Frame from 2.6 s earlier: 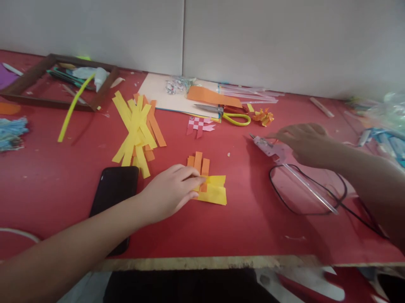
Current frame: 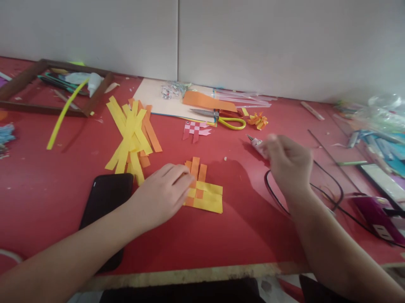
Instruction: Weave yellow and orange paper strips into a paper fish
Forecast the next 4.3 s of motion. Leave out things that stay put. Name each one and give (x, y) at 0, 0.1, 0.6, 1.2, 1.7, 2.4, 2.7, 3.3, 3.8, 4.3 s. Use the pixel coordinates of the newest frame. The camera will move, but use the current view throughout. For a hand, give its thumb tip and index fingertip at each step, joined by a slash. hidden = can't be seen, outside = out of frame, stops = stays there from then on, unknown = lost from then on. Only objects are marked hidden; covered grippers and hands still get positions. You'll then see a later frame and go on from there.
woven yellow and orange paper strips: (200, 189) (199, 189) (199, 173) (198, 181) (195, 181) (190, 170) (190, 172) (192, 175) (194, 176) (192, 169)
left hand: (188, 188)/(191, 183) (196, 193)/(182, 178) (197, 188)/(179, 156) (198, 181)/(193, 181) (197, 178)/(189, 165) (194, 177)/(190, 160) (199, 183)/(201, 166) (200, 186)/(196, 168) (201, 188)/(196, 166) (196, 180)/(189, 157)
right hand: (264, 135)/(261, 148) (229, 163)/(235, 166) (205, 188)/(215, 189) (202, 188)/(196, 182) (198, 187)/(199, 189) (205, 180)/(207, 170) (210, 179)/(212, 165) (204, 185)/(208, 164) (201, 186)/(206, 167) (206, 181)/(211, 163)

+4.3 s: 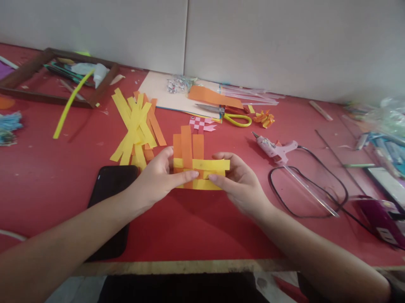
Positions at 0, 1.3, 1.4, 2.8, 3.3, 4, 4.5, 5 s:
woven yellow and orange paper strips: (197, 163) (198, 164) (199, 164) (202, 171) (199, 163) (190, 155) (192, 157) (193, 158)
pink hot glue gun: (274, 149) (274, 149) (274, 149) (274, 149) (274, 149) (249, 174) (250, 175) (246, 180)
left hand: (201, 174)/(193, 152) (202, 175)/(198, 153) (201, 172)/(196, 153) (204, 176)/(203, 162) (196, 165)/(198, 156) (191, 159)/(188, 148) (194, 162)/(191, 152) (199, 168)/(196, 152)
right hand: (210, 175)/(215, 158) (216, 172)/(221, 158) (222, 168)/(224, 155) (222, 174)/(217, 170) (285, 150)/(275, 137) (243, 176)/(238, 172) (246, 177)/(239, 174) (239, 179)/(234, 175)

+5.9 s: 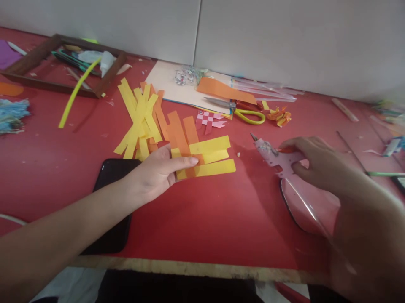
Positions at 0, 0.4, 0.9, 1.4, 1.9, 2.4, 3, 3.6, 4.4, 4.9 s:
woven yellow and orange paper strips: (197, 152) (197, 152) (197, 154) (201, 155) (210, 169) (206, 183) (202, 176) (202, 168) (215, 166) (204, 183)
pink hot glue gun: (277, 157) (280, 147) stops
left hand: (198, 160)/(199, 148) (201, 159)/(199, 145) (204, 163)/(200, 147) (210, 164)/(209, 152) (186, 134)/(192, 135) (210, 187)/(207, 162) (209, 178)/(204, 158) (204, 165)/(202, 151) (193, 143)/(196, 142) (211, 177)/(206, 165)
right hand: (299, 160)/(282, 149) (307, 146)/(285, 139) (243, 164)/(247, 180) (208, 178)/(208, 163) (220, 174)/(217, 161) (209, 179)/(204, 175) (215, 176)/(209, 163) (237, 155)/(234, 167) (224, 167)/(218, 167) (225, 165)/(226, 163)

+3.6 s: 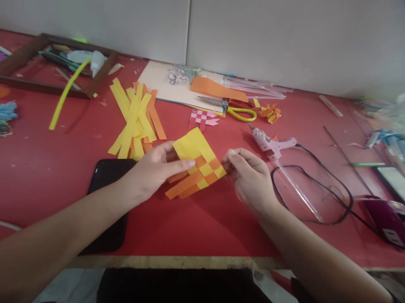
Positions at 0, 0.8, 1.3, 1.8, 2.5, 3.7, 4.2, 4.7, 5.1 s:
woven yellow and orange paper strips: (196, 165) (208, 162) (198, 179) (198, 165) (206, 180) (203, 171) (202, 171) (202, 168) (201, 166)
pink hot glue gun: (271, 143) (271, 143) (271, 143) (271, 143) (271, 143) (271, 143) (266, 147) (273, 181) (264, 182)
left hand: (198, 162)/(195, 148) (186, 140)/(190, 140) (205, 173)/(200, 161) (195, 162)/(187, 148) (204, 182)/(199, 164) (192, 168)/(200, 163) (184, 170)/(191, 173) (192, 167)/(185, 163) (192, 165)/(186, 152)
right hand: (229, 151)/(227, 163) (217, 163)/(211, 163) (218, 160)/(219, 159) (259, 137)/(247, 164) (229, 160)/(231, 156) (243, 172)/(239, 177) (282, 148)/(269, 140) (254, 181)/(250, 169) (253, 181)/(249, 173)

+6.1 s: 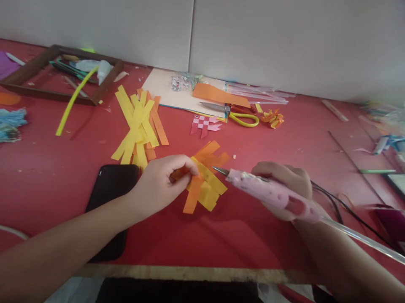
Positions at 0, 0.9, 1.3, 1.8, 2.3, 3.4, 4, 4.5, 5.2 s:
woven yellow and orange paper strips: (204, 175) (203, 176) (202, 171) (203, 172) (204, 177) (200, 177) (198, 181) (199, 179) (195, 182)
pink hot glue gun: (272, 194) (249, 190) (255, 172) (273, 146) stops
left hand: (186, 174)/(194, 177) (190, 173)/(195, 166) (193, 173)/(191, 149) (196, 171)/(189, 156) (202, 176)/(195, 160) (203, 172)/(194, 153) (201, 176)/(193, 158) (202, 174)/(195, 158) (199, 173)/(191, 156)
right hand: (256, 184)/(253, 182) (246, 190)/(248, 184) (255, 173)/(255, 162) (292, 146)/(275, 137) (210, 163)/(221, 164) (215, 159)/(229, 163) (201, 176)/(199, 173) (207, 168)/(207, 167) (248, 113)/(245, 112)

